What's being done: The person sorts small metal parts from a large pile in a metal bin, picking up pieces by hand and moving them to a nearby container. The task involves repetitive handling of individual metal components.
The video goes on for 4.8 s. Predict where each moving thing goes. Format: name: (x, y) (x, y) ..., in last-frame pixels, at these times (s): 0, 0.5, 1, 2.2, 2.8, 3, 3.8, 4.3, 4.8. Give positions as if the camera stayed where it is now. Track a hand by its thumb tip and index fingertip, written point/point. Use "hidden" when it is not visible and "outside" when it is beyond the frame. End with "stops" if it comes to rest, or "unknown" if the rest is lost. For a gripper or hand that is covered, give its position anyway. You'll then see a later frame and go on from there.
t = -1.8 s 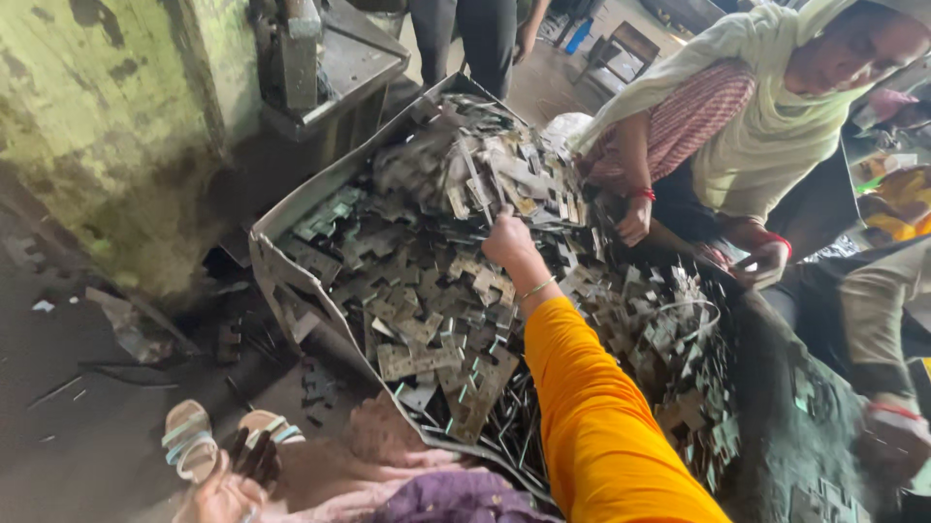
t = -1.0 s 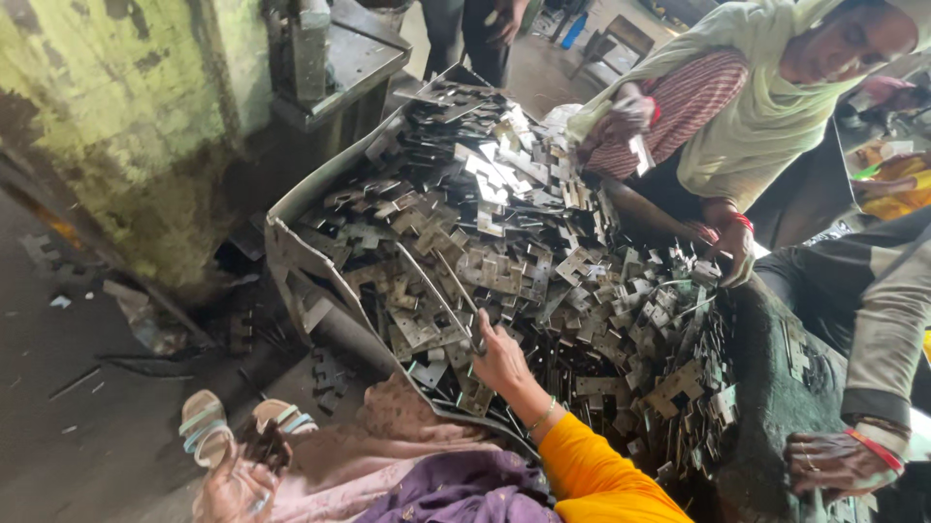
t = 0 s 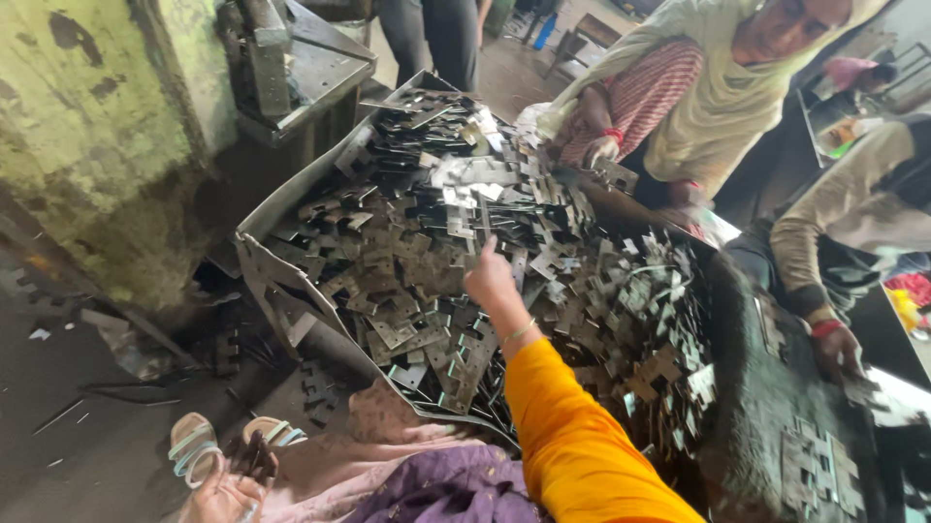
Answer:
two-pronged wire rake: (477, 218) (433, 312) (478, 208) (488, 275) (335, 249) (280, 252) stops
left hand: (220, 429)/(285, 452) (203, 454)/(232, 434) (206, 450)/(223, 453) (200, 453)/(214, 457) (204, 441)/(213, 441) (222, 437)/(227, 437) (378, 350)/(376, 328) (391, 363)/(390, 330) (389, 367)/(400, 338)
right hand: (475, 272)/(497, 237) (469, 381)/(478, 331) (481, 266)/(506, 238) (499, 347)/(508, 314) (336, 304)/(354, 273) (430, 351)/(438, 315) (530, 435)/(532, 410) (524, 425)/(529, 401) (505, 394)/(504, 363)

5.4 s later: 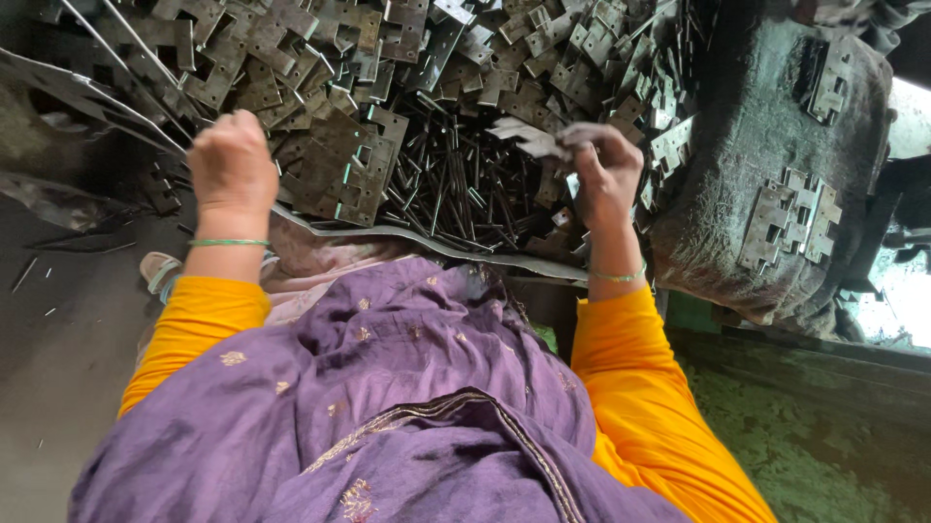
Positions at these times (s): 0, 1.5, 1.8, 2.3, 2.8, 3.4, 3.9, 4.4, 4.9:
notched metal hinge leaf: hidden (374, 196) (389, 217) (403, 218) (733, 170) (765, 176) (744, 184) stops
notched metal hinge leaf: (535, 139) (534, 186) (465, 207) (427, 237) (742, 177) (769, 182) (760, 189) stops
notched metal hinge leaf: hidden hidden hidden hidden hidden (379, 184) (348, 181) (344, 146) (418, 189)
notched metal hinge leaf: hidden hidden hidden hidden hidden hidden hidden (684, 142) (558, 192)
left hand: (242, 130)/(245, 132) (395, 204)/(406, 179) (425, 202)/(423, 181) (427, 213)/(432, 213) (369, 199)/(350, 164) (366, 204)/(363, 166) (347, 174)/(339, 141) (358, 156)/(361, 147) (417, 188)/(424, 185)
right hand: (572, 144)/(574, 137) (531, 217)/(525, 185) (473, 233)/(472, 203) (438, 258)/(420, 215) (683, 196)/(683, 162) (725, 213)/(770, 180) (661, 179)/(704, 156) (695, 155)/(704, 141) (595, 162)/(594, 144)

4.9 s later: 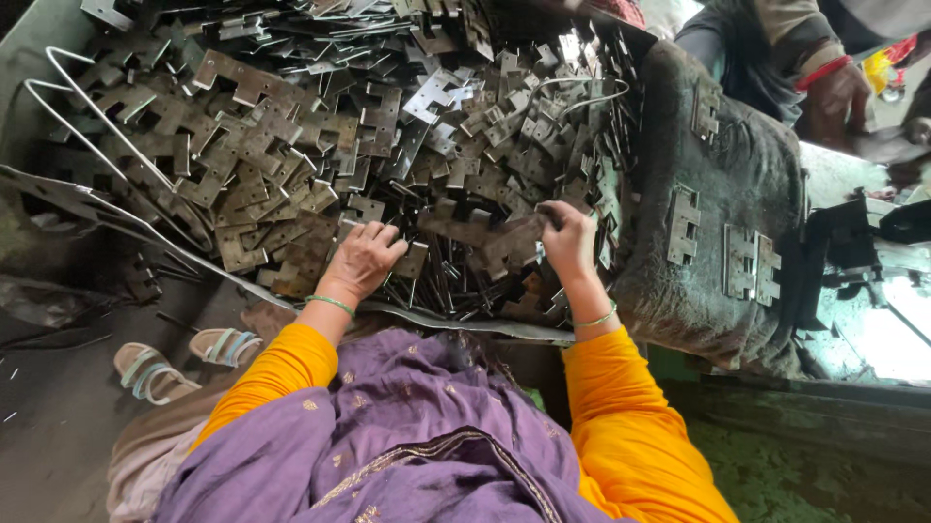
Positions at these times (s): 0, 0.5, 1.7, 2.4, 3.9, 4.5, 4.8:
notched metal hinge leaf: (390, 250) (429, 257) (461, 241) (631, 217) hidden hidden hidden
notched metal hinge leaf: (516, 243) (480, 271) (475, 250) (636, 222) hidden hidden hidden
notched metal hinge leaf: hidden hidden hidden hidden (323, 259) (482, 239) (714, 218)
notched metal hinge leaf: hidden hidden hidden hidden (499, 231) (491, 246) (718, 225)
left hand: (389, 250)/(395, 246) (415, 257)/(423, 239) (419, 278)/(400, 228) (339, 252)/(330, 227) (375, 259)/(379, 243) (414, 301)/(397, 255) (319, 286)/(327, 273)
right hand: (545, 214)/(542, 199) (510, 264)/(491, 245) (497, 253)/(486, 233) (625, 241)/(632, 217) (520, 225)/(520, 201) (530, 249)/(528, 222) (700, 237)/(724, 206)

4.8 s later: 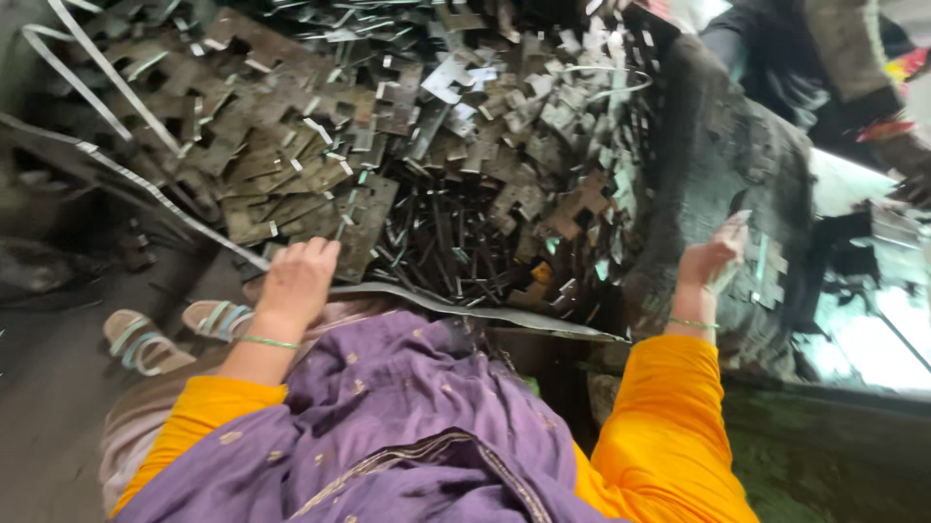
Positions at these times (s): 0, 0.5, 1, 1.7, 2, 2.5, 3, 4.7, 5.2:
notched metal hinge leaf: (735, 218) (706, 235) (706, 235) (706, 235) hidden hidden hidden hidden hidden
notched metal hinge leaf: (739, 225) (718, 238) (718, 238) (718, 238) hidden hidden hidden hidden hidden
notched metal hinge leaf: hidden (310, 239) (264, 195) (305, 252) (285, 249) (376, 274) (443, 257) (720, 248) hidden
notched metal hinge leaf: hidden hidden hidden (459, 223) (493, 213) (504, 246) (454, 261) (733, 250) hidden
notched metal hinge leaf: hidden hidden hidden hidden hidden hidden hidden (510, 204) (580, 216)
left hand: (324, 263)/(333, 251) (335, 266)/(343, 251) (227, 170)/(256, 170) (266, 209)/(296, 190) (266, 219)/(279, 194) (354, 241)/(388, 231) (439, 282)/(421, 237) (405, 258)/(405, 251) (410, 238)/(407, 231)
right hand: (714, 236)/(742, 206) (530, 182)/(550, 148) (564, 179)/(578, 169) (485, 231)/(466, 214) (525, 225)/(515, 216) (520, 278)/(514, 238) (475, 272)/(467, 241) (517, 222)/(515, 197) (610, 203)/(609, 181)

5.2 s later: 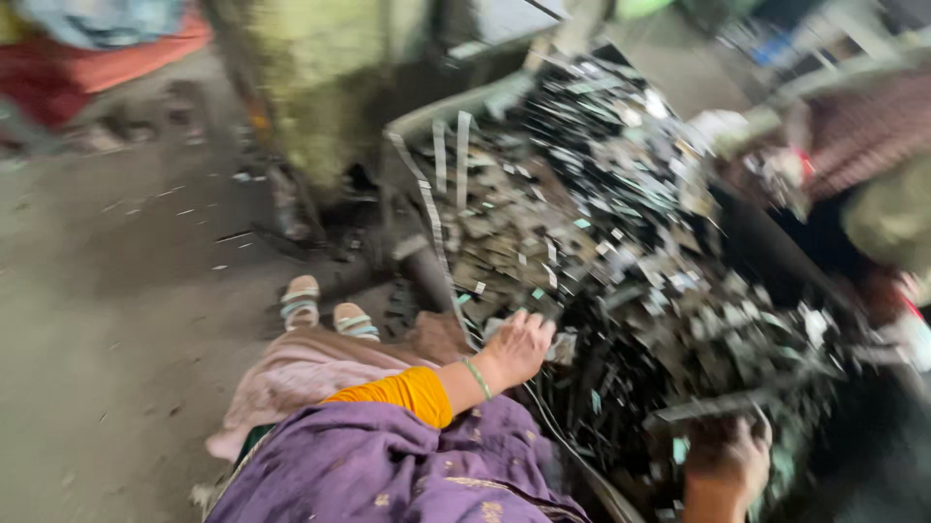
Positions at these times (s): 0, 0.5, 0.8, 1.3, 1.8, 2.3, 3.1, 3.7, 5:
notched metal hinge leaf: (535, 341) (515, 341) (528, 344) (617, 386) (836, 508) outside (822, 520) (822, 520) hidden
notched metal hinge leaf: (706, 407) (640, 374) (552, 333) (626, 391) (838, 516) outside outside outside hidden
notched metal hinge leaf: hidden hidden hidden hidden (511, 313) (499, 294) (518, 338) (475, 261) (816, 507)
notched metal hinge leaf: hidden hidden hidden hidden hidden hidden (674, 395) (609, 406) (823, 516)
left hand: (538, 341)/(539, 334) (537, 324)/(551, 324) (520, 326)/(544, 345) (503, 353)/(505, 339) (486, 328)/(501, 323) (494, 272)/(496, 271) (520, 345)/(521, 334) (497, 269)/(498, 271) (499, 335)/(513, 314)
right hand: (728, 420)/(734, 401) (631, 402)/(631, 373) (538, 368)/(542, 327) (622, 415)/(618, 383) (776, 519)/(834, 510) outside (677, 402)/(687, 388) (620, 424)/(628, 410) (781, 500)/(820, 491)

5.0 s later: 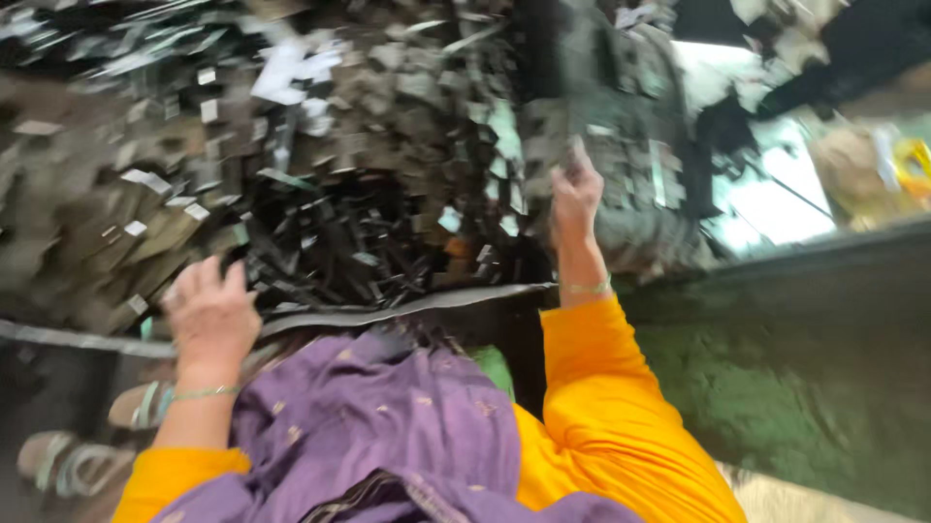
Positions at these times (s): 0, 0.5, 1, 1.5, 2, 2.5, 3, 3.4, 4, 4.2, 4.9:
notched metal hinge leaf: (573, 153) (593, 177) hidden hidden hidden hidden hidden hidden hidden hidden hidden
notched metal hinge leaf: (579, 157) (604, 179) hidden hidden hidden hidden hidden hidden hidden hidden hidden
notched metal hinge leaf: hidden (266, 275) (120, 312) (259, 302) (256, 293) (224, 298) (215, 321) (258, 318) (429, 217) (526, 170) (615, 174)
notched metal hinge leaf: hidden hidden hidden (382, 255) (414, 239) (433, 237) (381, 248) (272, 327) (440, 223) (537, 177) (628, 175)
left hand: (253, 298)/(237, 269) (287, 303)/(272, 277) (132, 278)/(138, 269) (283, 287)/(280, 281) (280, 285)/(276, 280) (239, 293)/(241, 284) (247, 292)/(252, 279) (282, 289)/(305, 278) (139, 321)/(139, 315) (160, 318)/(139, 304) (120, 328)/(87, 308)
right hand: (554, 171)/(568, 137) (549, 182)/(554, 157) (441, 238)/(446, 220) (422, 238)/(411, 226) (438, 227)/(432, 215) (453, 207)/(448, 197) (397, 241)/(382, 206) (338, 320)/(288, 288) (471, 232)/(452, 203) (544, 195)/(549, 170) (499, 213)/(495, 189)

